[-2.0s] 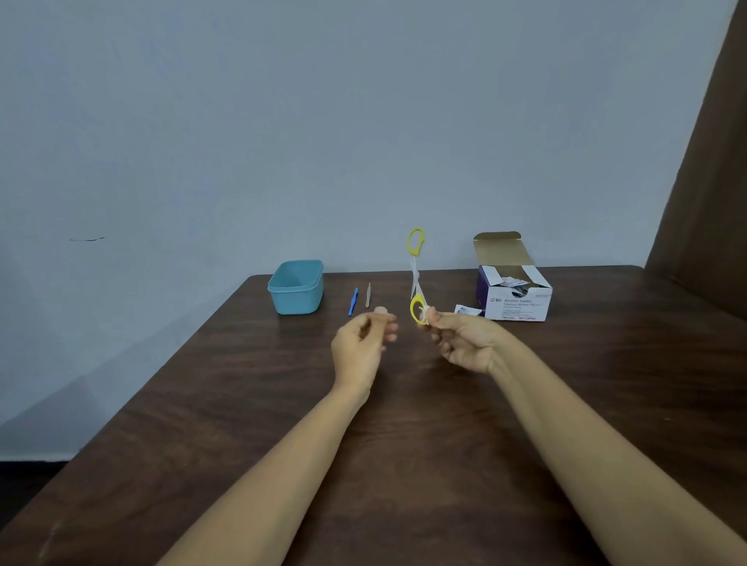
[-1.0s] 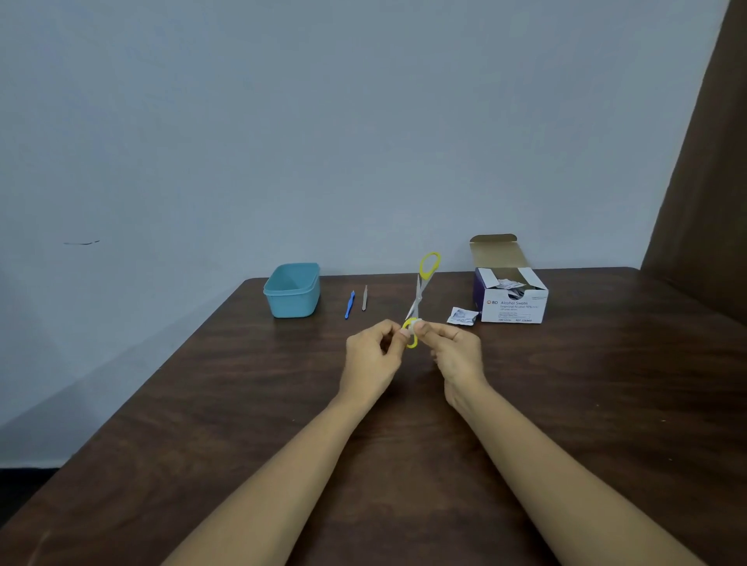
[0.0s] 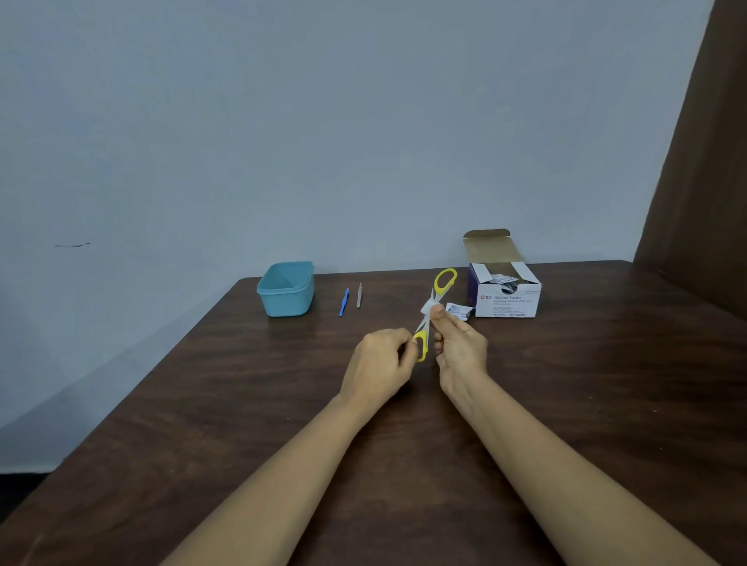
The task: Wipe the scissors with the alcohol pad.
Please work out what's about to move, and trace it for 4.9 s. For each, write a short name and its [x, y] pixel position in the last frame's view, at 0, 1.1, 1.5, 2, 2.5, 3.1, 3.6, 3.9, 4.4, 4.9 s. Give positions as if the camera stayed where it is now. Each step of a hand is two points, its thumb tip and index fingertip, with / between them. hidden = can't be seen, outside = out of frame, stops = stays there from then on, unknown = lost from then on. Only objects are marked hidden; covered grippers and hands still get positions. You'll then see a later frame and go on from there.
yellow-handled scissors: [428, 315] [427, 319] [439, 321] [437, 321] [436, 319] [441, 322] [439, 320] [437, 318] [409, 304] [389, 302]
white alcohol pad: [430, 308] [429, 307] [453, 301] [451, 300] [441, 304] [464, 294] [475, 291] [476, 292] [455, 296] [418, 318]
left hand: [412, 339]/[410, 356] [408, 342]/[403, 357] [417, 341]/[409, 355] [417, 342]/[407, 356] [415, 341]/[405, 354] [414, 343]/[406, 357] [409, 339]/[400, 357] [409, 334]/[401, 353] [392, 330]/[393, 353] [377, 323]/[381, 345]
right hand: [429, 306]/[429, 311] [427, 307]/[430, 312] [447, 299]/[450, 307] [444, 301]/[447, 305] [437, 303]/[440, 307] [462, 291]/[458, 295] [471, 286]/[467, 290] [472, 287]/[466, 291] [452, 292]/[446, 296] [415, 313]/[407, 323]

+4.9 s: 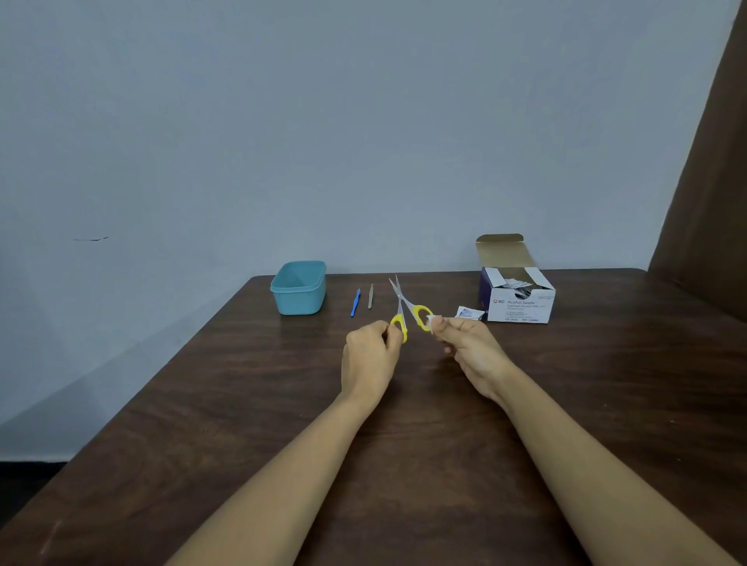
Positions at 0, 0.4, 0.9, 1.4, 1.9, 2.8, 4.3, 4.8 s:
yellow-handled scissors: [403, 303] [408, 313] [421, 317] [435, 325] [434, 324] [428, 323] [392, 308] [337, 281]
white alcohol pad: [432, 321] [424, 333] [431, 327] [435, 317] [432, 316] [429, 321] [408, 328] [417, 319]
left hand: [391, 325]/[393, 346] [394, 326]/[391, 350] [400, 326]/[395, 345] [414, 344]/[408, 355] [415, 340]/[407, 354] [408, 332]/[403, 349] [382, 320]/[394, 347] [315, 288]/[312, 312]
right hand: [428, 315]/[420, 326] [420, 329]/[419, 338] [424, 325]/[426, 329] [432, 314]/[429, 322] [428, 311]/[427, 324] [424, 325]/[424, 324] [404, 334]/[407, 328] [414, 318]/[418, 324]

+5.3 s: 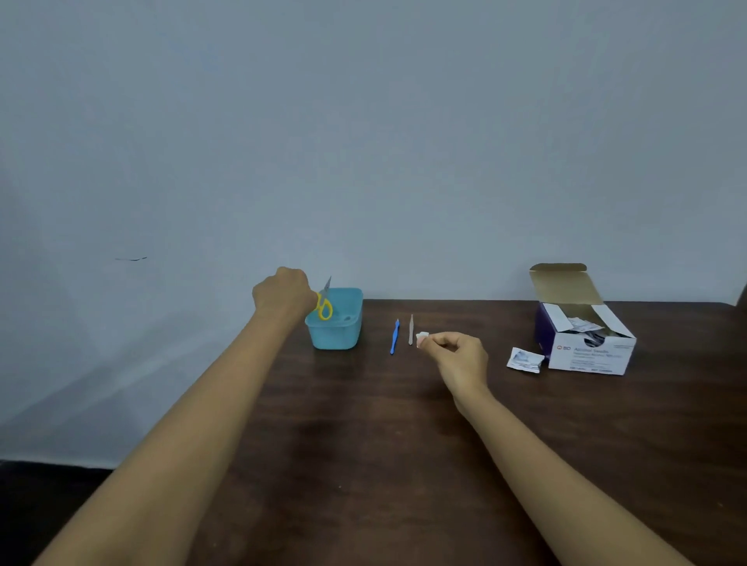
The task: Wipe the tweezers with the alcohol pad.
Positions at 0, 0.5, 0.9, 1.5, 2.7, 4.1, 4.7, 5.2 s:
yellow-handled scissors: [322, 299] [340, 316] hidden hidden hidden hidden hidden hidden
white alcohol pad: [421, 338] [418, 342] [419, 342] [441, 328] [466, 325] [492, 375] [494, 373] [500, 376]
silver metal tweezers: [411, 329] [411, 329] [411, 329] [411, 329] [444, 317] [480, 400] [482, 400] [488, 404]
left hand: [297, 296]/[294, 300] [322, 304]/[320, 301] [320, 307]/[321, 309] [366, 274]/[357, 283] [437, 324]/[438, 338] [470, 408]/[482, 417] [472, 407]/[486, 421] [476, 416]/[489, 428]
right hand: [420, 338]/[422, 345] [416, 340]/[418, 345] [416, 338]/[418, 343] [440, 329]/[439, 331] [464, 329]/[462, 328] [490, 377]/[489, 378] [492, 378]/[493, 378] [500, 378]/[496, 377]

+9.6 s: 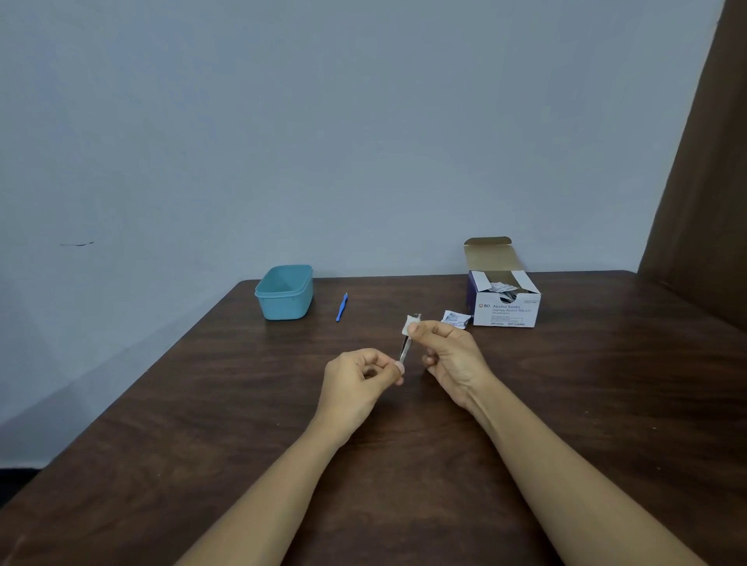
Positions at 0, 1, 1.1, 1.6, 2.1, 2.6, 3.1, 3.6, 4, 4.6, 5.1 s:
white alcohol pad: [411, 326] [412, 326] [414, 326] [390, 345] [399, 335] [417, 322] [396, 337] [396, 338] [427, 318] [393, 341] [403, 333]
silver metal tweezers: [406, 345] [405, 345] [405, 345] [393, 335] [404, 331] [410, 343] [399, 334] [403, 330] [413, 343] [397, 335] [408, 330]
left hand: [401, 361]/[404, 370] [398, 363]/[399, 369] [399, 364]/[399, 369] [386, 362]/[388, 365] [394, 356]/[394, 359] [401, 361]/[399, 364] [390, 362]/[392, 368] [391, 358]/[393, 363] [403, 361]/[403, 366] [387, 362]/[389, 366] [391, 354]/[389, 357]
right hand: [403, 327]/[411, 329] [403, 326]/[409, 330] [406, 323]/[406, 332] [385, 348]/[384, 354] [397, 329]/[397, 344] [415, 321]/[416, 323] [389, 338]/[391, 346] [391, 334]/[394, 341] [425, 315]/[424, 324] [381, 342]/[388, 356] [399, 329]/[398, 338]

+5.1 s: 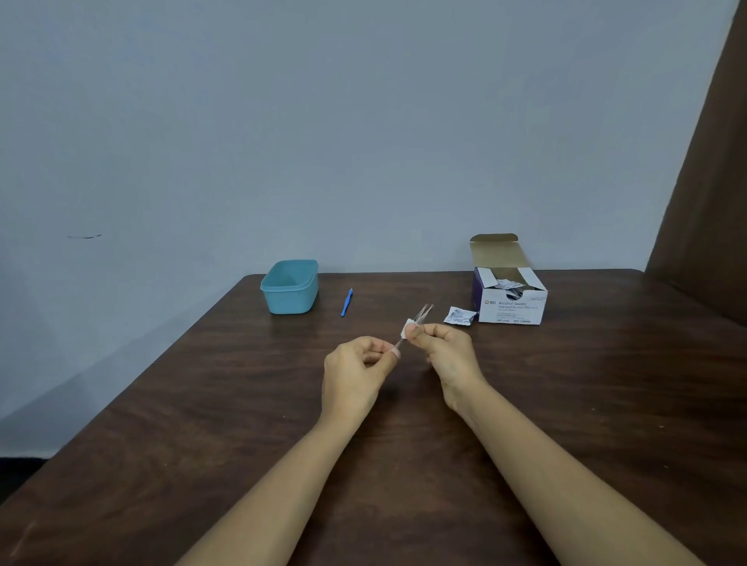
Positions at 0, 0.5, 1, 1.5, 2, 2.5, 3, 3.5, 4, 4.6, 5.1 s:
white alcohol pad: [409, 328] [403, 330] [398, 341] [407, 330] [403, 333] [407, 330] [413, 325] [434, 314] stops
silver metal tweezers: [414, 324] [408, 326] [406, 327] [411, 326] [406, 324] [408, 323] [411, 332] [398, 320] [407, 325] [413, 333] [412, 334]
left hand: [397, 348]/[395, 351] [391, 350]/[391, 352] [394, 353]/[392, 354] [396, 350]/[392, 348] [398, 351]/[394, 348] [399, 353]/[396, 350] [400, 353]/[397, 360] [376, 339]/[392, 346] [383, 342]/[396, 349] [389, 346]/[401, 357] [391, 350]/[402, 360]
right hand: [405, 324]/[404, 333] [393, 329]/[404, 338] [388, 343]/[396, 355] [399, 327]/[408, 342] [395, 332]/[408, 346] [398, 329]/[410, 345] [408, 322]/[408, 341] [426, 317]/[429, 319] stops

